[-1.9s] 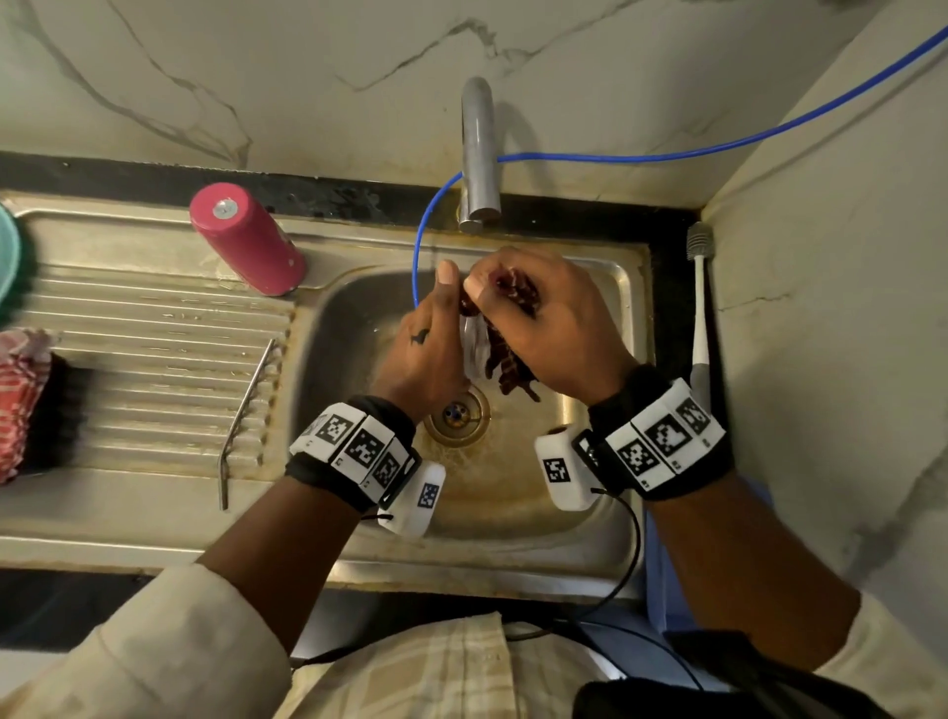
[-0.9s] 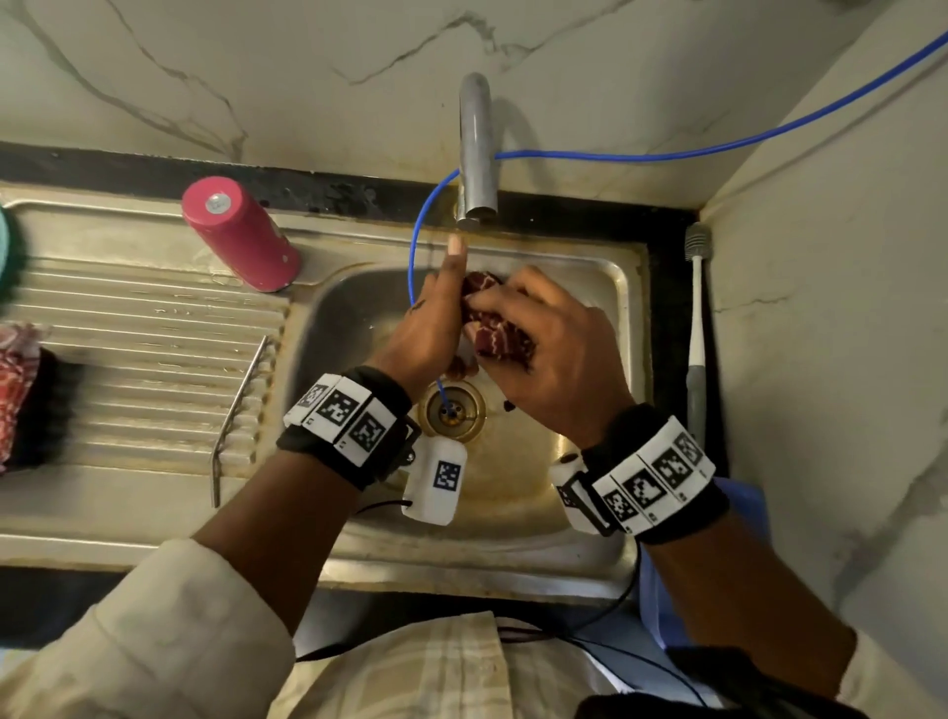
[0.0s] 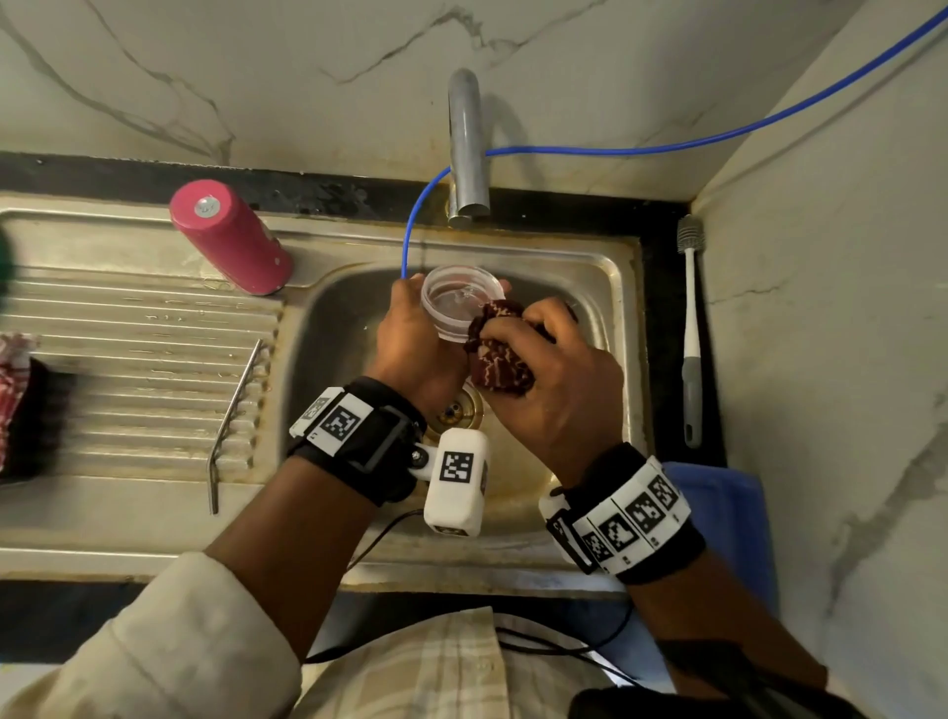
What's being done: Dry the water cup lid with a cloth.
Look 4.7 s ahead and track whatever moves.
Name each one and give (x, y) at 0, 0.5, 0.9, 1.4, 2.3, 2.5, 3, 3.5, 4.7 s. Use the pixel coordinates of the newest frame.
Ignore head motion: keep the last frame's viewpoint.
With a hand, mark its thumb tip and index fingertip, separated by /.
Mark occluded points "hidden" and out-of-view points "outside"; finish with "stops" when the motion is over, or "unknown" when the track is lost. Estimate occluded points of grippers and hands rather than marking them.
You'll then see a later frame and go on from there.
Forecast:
clear plastic cup lid: (462, 302) (456, 309) (462, 321) (477, 303) (470, 319) (488, 292) (446, 340) (454, 367) (458, 329)
maroon checked cloth: (499, 348) (560, 302) (503, 298) (489, 384) (496, 371) (491, 359) (485, 342) (469, 412) (493, 370)
left hand: (426, 279)/(469, 288) (425, 265)/(479, 283) (461, 257)/(484, 300) (470, 259)/(479, 286) (467, 269)/(487, 298) (489, 252)/(489, 287) (462, 296)/(467, 338) (463, 314)/(463, 347) (439, 273)/(485, 313)
right hand: (473, 374)/(489, 336) (528, 306)/(562, 244) (471, 342)/(460, 312) (482, 311)/(462, 327) (486, 304)/(480, 316) (489, 297)/(477, 304) (470, 366)/(445, 351) (462, 377)/(454, 383) (495, 319)/(490, 310)

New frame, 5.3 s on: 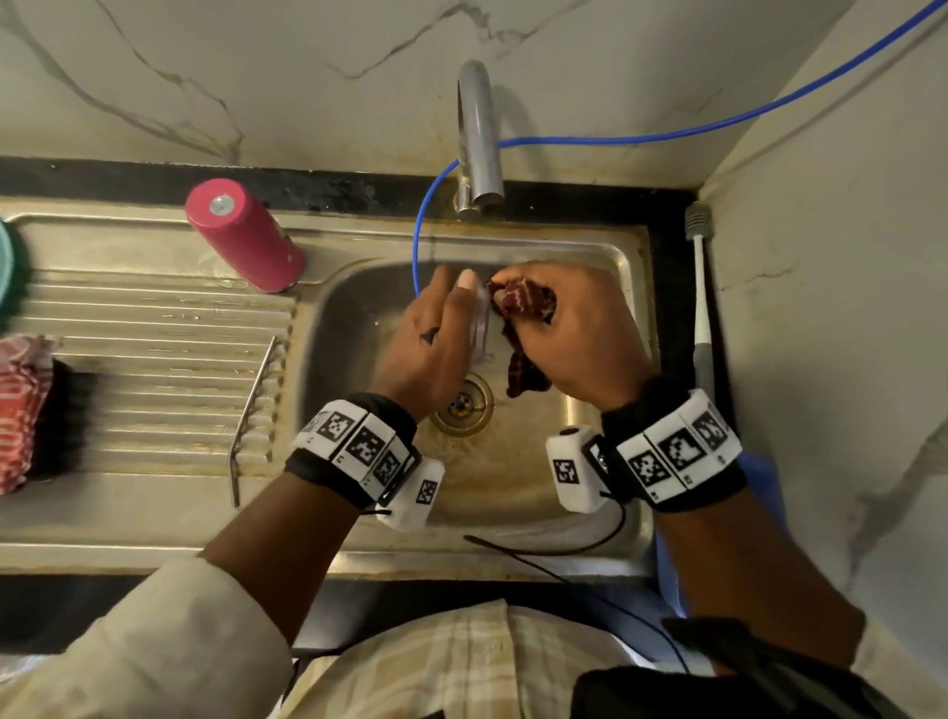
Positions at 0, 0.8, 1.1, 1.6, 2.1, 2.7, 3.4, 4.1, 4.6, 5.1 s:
clear plastic cup lid: (480, 322) (459, 296) (466, 299) (502, 344) (486, 326) (495, 324) (468, 312) (489, 342) (489, 348) (496, 305)
maroon checked cloth: (523, 326) (508, 337) (529, 352) (542, 321) (523, 332) (525, 332) (510, 333) (523, 326) (529, 360) (526, 372)
left hand: (470, 270)/(474, 313) (423, 269)/(468, 302) (427, 267)/(475, 291) (479, 290)/(524, 325) (462, 275)/(506, 324) (475, 260)/(499, 303) (460, 269)/(487, 295) (463, 279)/(497, 300) (475, 296)/(474, 327) (482, 269)/(485, 293)
right hand: (511, 301)/(495, 278) (489, 375)/(478, 317) (523, 345)/(517, 313) (517, 304)/(503, 283) (525, 281)/(517, 277) (526, 281)/(520, 277) (506, 325)/(502, 306) (505, 311)/(493, 287) (523, 294)/(507, 303) (547, 298)/(533, 315)

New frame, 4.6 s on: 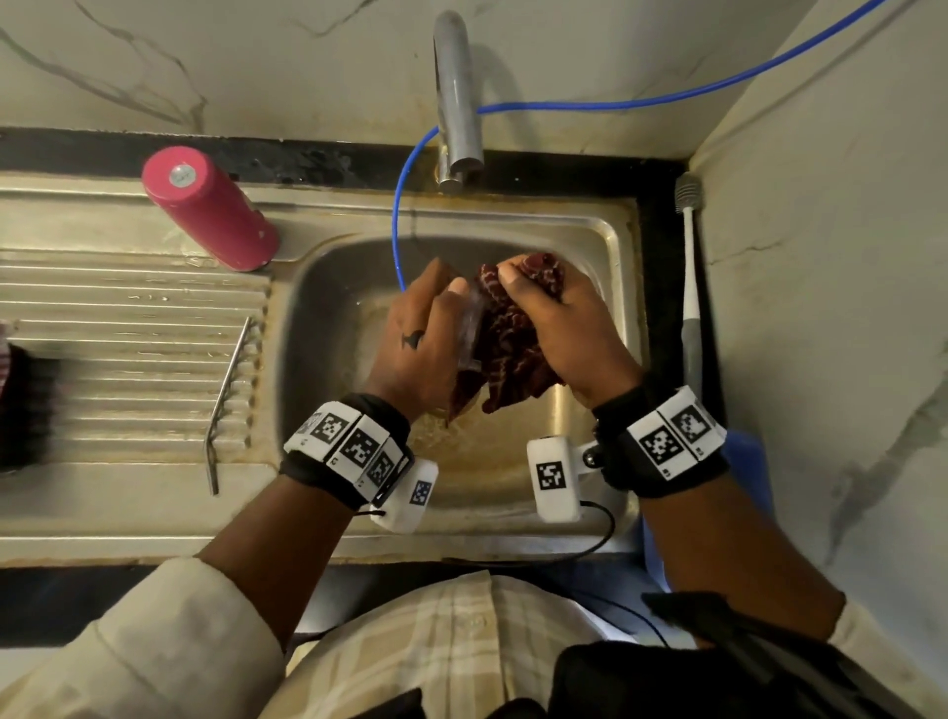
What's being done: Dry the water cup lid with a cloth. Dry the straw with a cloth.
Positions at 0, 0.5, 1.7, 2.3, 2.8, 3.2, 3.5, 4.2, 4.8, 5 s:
clear plastic cup lid: (471, 326) (478, 281) (497, 309) (492, 276) (483, 299) (378, 315) (242, 292) (176, 312) (145, 329) (145, 329)
maroon checked cloth: (512, 338) (510, 350) (529, 372) (539, 364) (490, 369) (471, 378) (429, 372) (343, 371) (342, 400) (338, 403)
bent metal straw: (224, 393) (224, 393) (224, 393) (224, 393) (224, 393) (224, 393) (224, 393) (224, 393) (233, 385) (238, 359)
left hand: (454, 271)/(455, 304) (463, 243)/(466, 269) (462, 261)/(499, 318) (465, 241)/(466, 263) (467, 245)/(512, 287) (358, 255)/(393, 279) (290, 314)/(242, 260) (226, 336)/(171, 282) (221, 409)/(210, 417) (225, 390)/(229, 399)
right hand: (506, 269)/(489, 278) (530, 272)/(516, 291) (530, 306)/(526, 316) (541, 302)/(534, 311) (487, 342)/(471, 315) (458, 348)/(451, 339) (418, 330)/(414, 324) (344, 330)/(335, 324) (344, 361)/(336, 351) (340, 353)/(337, 351)

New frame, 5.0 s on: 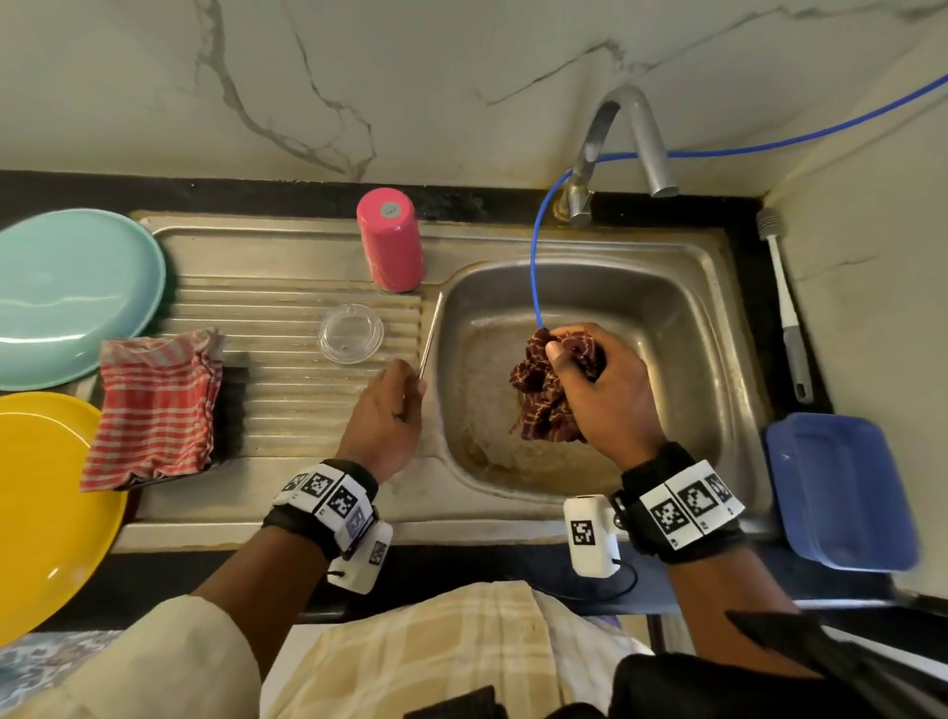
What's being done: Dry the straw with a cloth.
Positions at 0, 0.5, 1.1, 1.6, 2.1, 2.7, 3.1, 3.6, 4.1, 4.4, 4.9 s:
maroon checked cloth: (550, 384) (541, 352) (623, 321) (580, 309) (564, 346) (554, 368) (574, 379) (641, 401) (565, 297) (593, 285) (559, 321)
bent metal straw: (424, 360) (558, 312) (618, 353) (585, 294) (594, 341) (553, 279) (510, 258) (459, 232) (569, 317) (602, 313) (618, 268)
left hand: (417, 386)/(420, 394) (521, 361)/(532, 386) (576, 388)/(577, 416) (555, 350)/(561, 388) (520, 279)/(507, 307) (533, 216)/(518, 256) (564, 316)/(550, 320) (437, 227)/(424, 266) (557, 322)/(555, 360) (583, 336)/(551, 390) (574, 342)/(570, 392)
right hand: (553, 342)/(549, 341) (529, 340)/(526, 326) (655, 267)/(639, 284) (644, 273)/(585, 283) (575, 303)/(569, 317) (562, 325)/(563, 346) (570, 334)/(574, 355) (630, 354)/(633, 372) (595, 261)/(570, 288) (640, 233)/(619, 261) (595, 272)/(585, 307)

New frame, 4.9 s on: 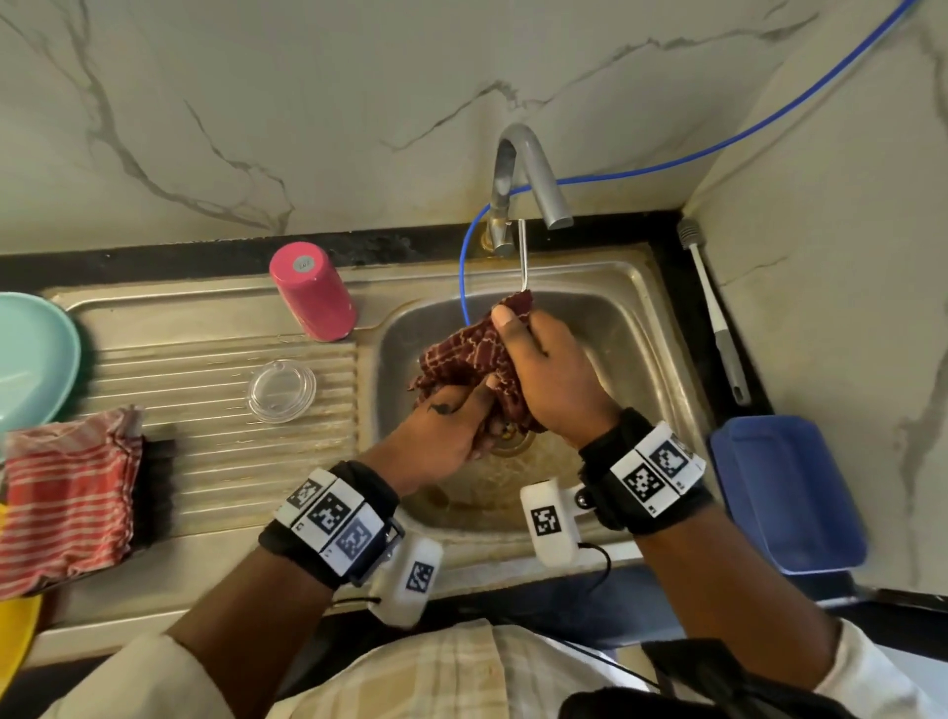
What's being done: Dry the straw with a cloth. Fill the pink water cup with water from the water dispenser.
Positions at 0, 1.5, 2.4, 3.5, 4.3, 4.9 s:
maroon checked cloth: (474, 360) (481, 485) (496, 440) (789, 467) (789, 485) (789, 485)
bent metal straw: (518, 304) (361, 304) (334, 435) (354, 449) stops
left hand: (494, 379)/(494, 431) (369, 308)/(366, 321) (340, 428)/(330, 426) (648, 443)/(622, 446) (487, 300)/(459, 279) (319, 298)/(313, 245)
right hand: (502, 309)/(499, 343) (494, 431)/(495, 455) (502, 389)/(498, 405) (774, 501)/(778, 473) (596, 378)/(605, 378) (496, 343)/(504, 349)

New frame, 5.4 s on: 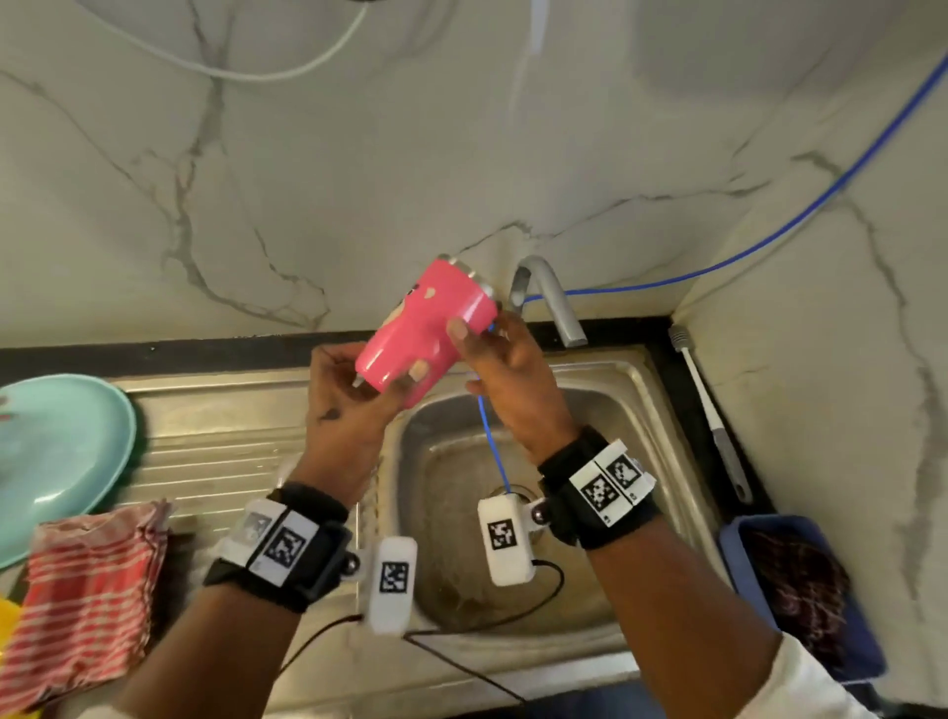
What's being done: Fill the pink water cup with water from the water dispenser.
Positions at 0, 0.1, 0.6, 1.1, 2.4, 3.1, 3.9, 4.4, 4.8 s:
pink water cup: (427, 331) (445, 315) (790, 81) hidden hidden outside outside outside outside
left hand: (419, 373)/(372, 355) (456, 375)/(390, 347) (693, 64)/(638, 25) unknown
right hand: (447, 321)/(467, 305) (451, 289)/(482, 274) (766, 22)/outside unknown

